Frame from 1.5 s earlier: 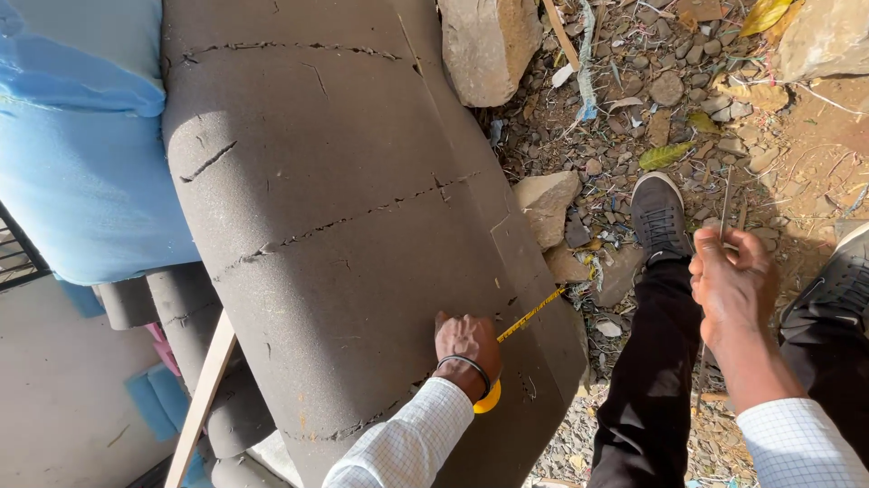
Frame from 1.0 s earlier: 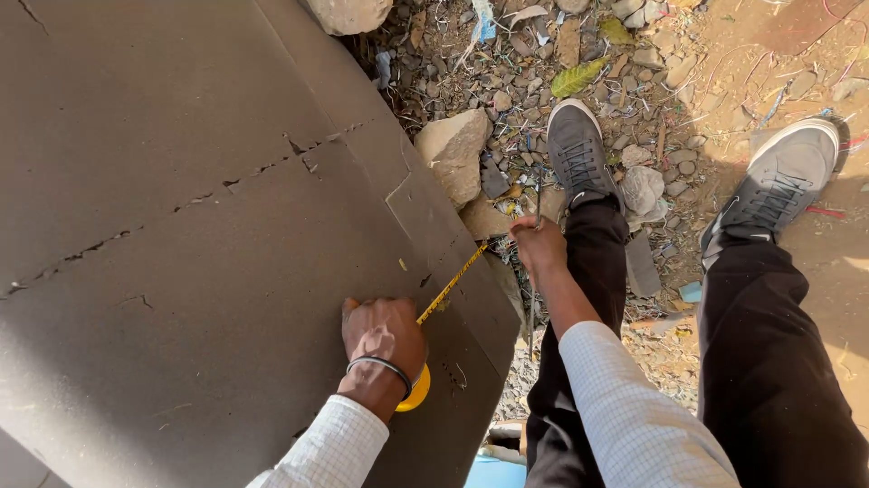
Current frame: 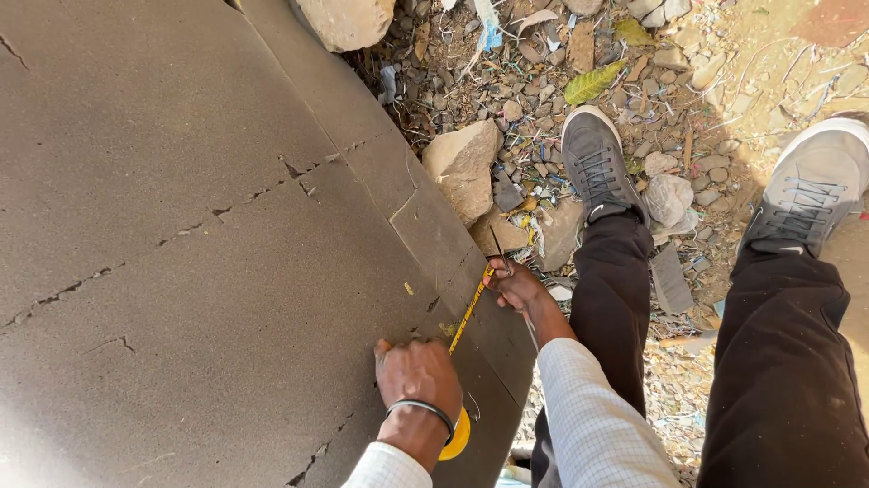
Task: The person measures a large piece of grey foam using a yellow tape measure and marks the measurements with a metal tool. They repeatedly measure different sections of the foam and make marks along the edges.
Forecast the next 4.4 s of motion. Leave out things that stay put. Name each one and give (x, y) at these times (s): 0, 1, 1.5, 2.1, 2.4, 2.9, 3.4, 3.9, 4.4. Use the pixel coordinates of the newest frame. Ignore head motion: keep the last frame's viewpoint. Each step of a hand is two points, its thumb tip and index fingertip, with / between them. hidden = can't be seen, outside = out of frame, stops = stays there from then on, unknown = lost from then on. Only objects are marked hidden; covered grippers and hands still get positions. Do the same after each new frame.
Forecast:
yellow tape measure: (458, 432) (454, 439) (456, 434) (456, 438) (455, 438) (453, 426) (313, 278) (295, 226) (288, 224)
thin metal blade: (513, 285) (508, 285) (519, 287) (506, 332) (506, 331) (508, 351) (419, 218) (397, 216) (413, 201)
left hand: (440, 372)/(444, 377) (433, 365)/(440, 376) (433, 366)/(441, 374) (436, 373)/(440, 386) (437, 370)/(440, 385) (435, 359)/(436, 367) (305, 207)/(311, 216) (296, 168)/(292, 173) (294, 157)/(293, 169)
right hand: (482, 281)/(487, 264) (479, 285)/(486, 265) (480, 284)/(502, 277) (465, 315)/(476, 318) (468, 316)/(476, 318) (466, 296)/(473, 299) (389, 165)/(396, 172) (365, 157)/(375, 165) (368, 157)/(393, 161)

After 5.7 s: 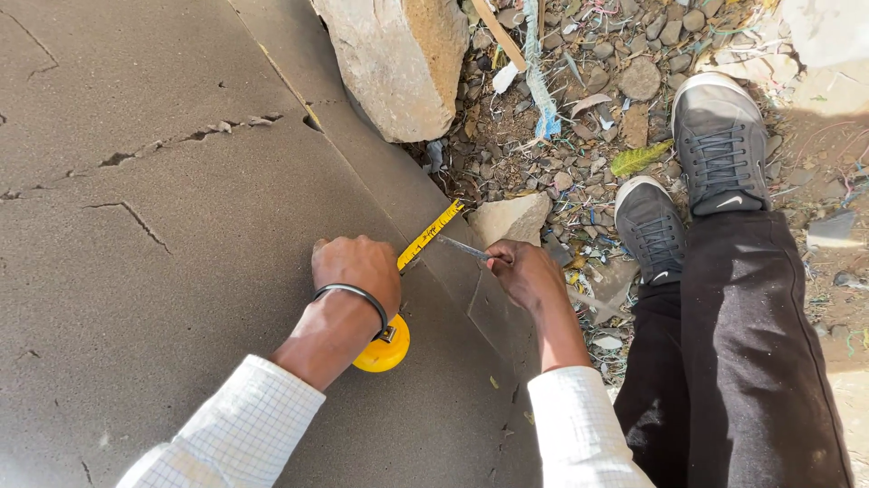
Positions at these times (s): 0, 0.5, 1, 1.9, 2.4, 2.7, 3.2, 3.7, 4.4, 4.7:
yellow tape measure: (383, 344) (385, 342) (373, 322) (290, 449) (285, 451) (286, 456) (331, 455) (330, 460) (322, 462) (324, 467)
thin metal blade: (532, 274) (530, 275) (524, 267) (566, 299) (512, 355) (484, 371) (550, 362) (558, 387) (472, 401) (421, 375)
left hand: (382, 274)/(376, 279) (385, 274)/(376, 277) (372, 256)/(368, 260) (304, 370)/(297, 365) (288, 362)/(286, 376) (296, 373)/(292, 382) (326, 376)/(326, 380) (333, 381)/(326, 385) (328, 377)/(317, 395) (328, 379)/(318, 400)
right hand: (491, 265)/(484, 260) (489, 260)/(478, 256) (479, 251)/(473, 250) (513, 279)/(508, 275) (451, 325)/(447, 320) (452, 349)/(442, 351) (525, 353)/(520, 350) (506, 362)/(497, 358) (411, 370)/(404, 356) (368, 376)/(356, 352)

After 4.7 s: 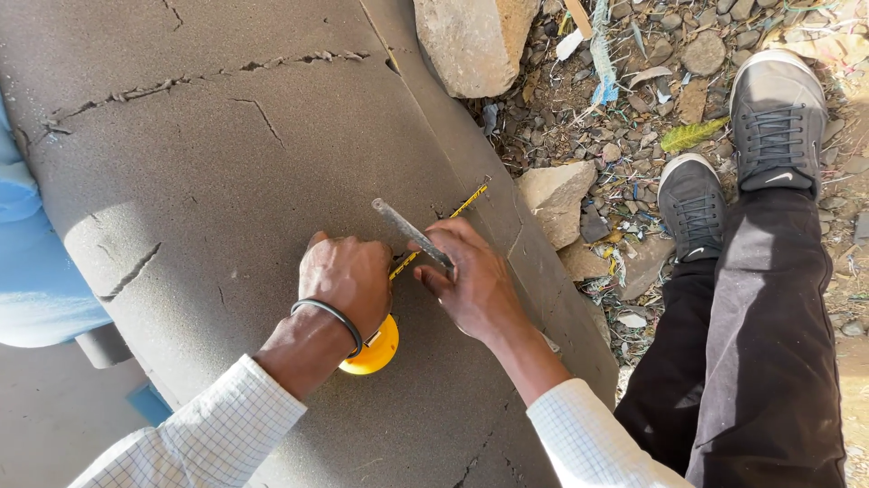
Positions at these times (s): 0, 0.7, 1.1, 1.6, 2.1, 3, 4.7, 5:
yellow tape measure: (372, 346) (366, 339) (369, 339) (325, 361) (261, 444) (327, 369) (189, 457) outside
thin metal blade: (464, 275) (506, 297) (511, 371) (522, 376) (513, 352) (500, 316) outside outside
left hand: (382, 277)/(372, 293) (379, 275)/(377, 280) (376, 268)/(371, 275) (373, 291)/(361, 288) (278, 368)/(269, 373) (284, 360)/(281, 364) (101, 415)/(120, 434) outside
right hand: (420, 270)/(412, 249) (456, 262)/(452, 273) (446, 333)/(431, 312) (451, 332)/(443, 322) (450, 317)/(436, 310) (442, 285)/(424, 270) (517, 433)/(522, 426) outside/(601, 487)

